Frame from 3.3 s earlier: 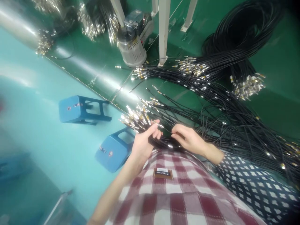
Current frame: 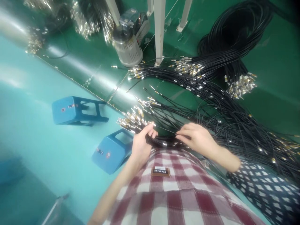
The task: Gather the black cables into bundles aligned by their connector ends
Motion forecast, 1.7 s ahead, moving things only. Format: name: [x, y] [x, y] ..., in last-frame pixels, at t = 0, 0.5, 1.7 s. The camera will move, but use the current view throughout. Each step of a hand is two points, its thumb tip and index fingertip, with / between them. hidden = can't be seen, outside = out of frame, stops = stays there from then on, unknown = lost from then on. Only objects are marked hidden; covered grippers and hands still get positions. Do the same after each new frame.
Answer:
single black cable with metal connector: [176, 134] [161, 128] hidden
right hand: [175, 136]/[175, 136] [156, 125]/[156, 133] [159, 122]/[159, 122]

